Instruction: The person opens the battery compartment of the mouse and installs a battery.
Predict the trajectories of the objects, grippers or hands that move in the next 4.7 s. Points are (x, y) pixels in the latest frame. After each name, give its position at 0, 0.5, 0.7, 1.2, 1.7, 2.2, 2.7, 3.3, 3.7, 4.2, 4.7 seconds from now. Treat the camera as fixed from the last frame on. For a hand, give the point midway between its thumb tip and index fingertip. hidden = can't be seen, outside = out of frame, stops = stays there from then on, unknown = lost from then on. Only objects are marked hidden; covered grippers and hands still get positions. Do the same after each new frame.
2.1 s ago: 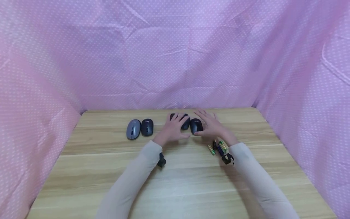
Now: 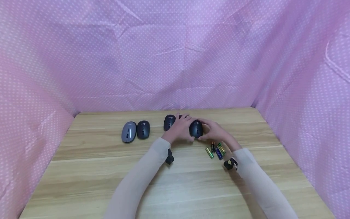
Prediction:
black wireless mouse: (196, 129) (194, 125) (193, 121) (184, 110) (175, 117) (173, 117) (172, 108) (172, 110) (173, 110) (171, 109) (167, 109)
black battery cover: hidden hidden hidden hidden (174, 126) (173, 126) (176, 115) (176, 117) (177, 117) (176, 119) (173, 121)
left hand: (195, 129) (195, 126) (192, 120) (183, 113) (171, 111) (168, 111) (165, 106) (167, 107) (167, 107) (165, 106) (161, 104)
right hand: (197, 129) (195, 126) (194, 121) (185, 111) (177, 112) (176, 112) (173, 114) (172, 115) stops

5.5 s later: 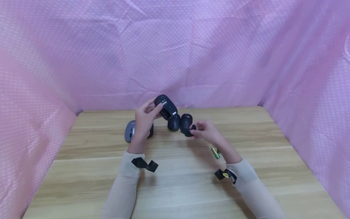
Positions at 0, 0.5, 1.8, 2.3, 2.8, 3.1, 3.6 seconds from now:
black battery cover: (188, 131) (191, 145) stops
right hand: (190, 132) (191, 144) (194, 141) (209, 140) (223, 142) (226, 146) (227, 147)

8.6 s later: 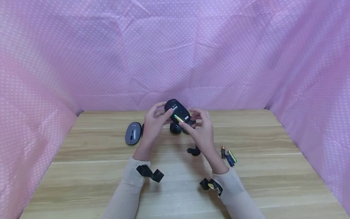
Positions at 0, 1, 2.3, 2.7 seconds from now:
right hand: (183, 117) (182, 120) (179, 123) (178, 125)

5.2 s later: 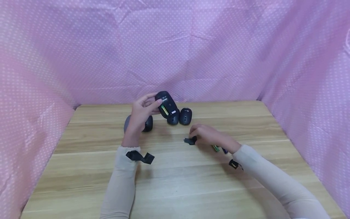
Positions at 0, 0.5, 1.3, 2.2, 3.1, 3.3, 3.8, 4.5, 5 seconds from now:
black battery cover: (191, 141) (189, 140) (179, 117) (173, 114) stops
right hand: (191, 142) (191, 143) (180, 118) (176, 110) stops

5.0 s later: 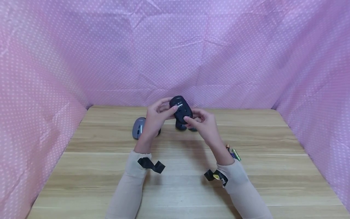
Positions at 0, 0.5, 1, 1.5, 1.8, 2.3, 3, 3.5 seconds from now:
black wireless mouse: (181, 109) (180, 108) (181, 108) (181, 109) (181, 109) (187, 104) stops
right hand: (185, 114) (184, 116) (184, 115) (184, 116) (184, 115) (187, 111) (191, 108) (192, 107)

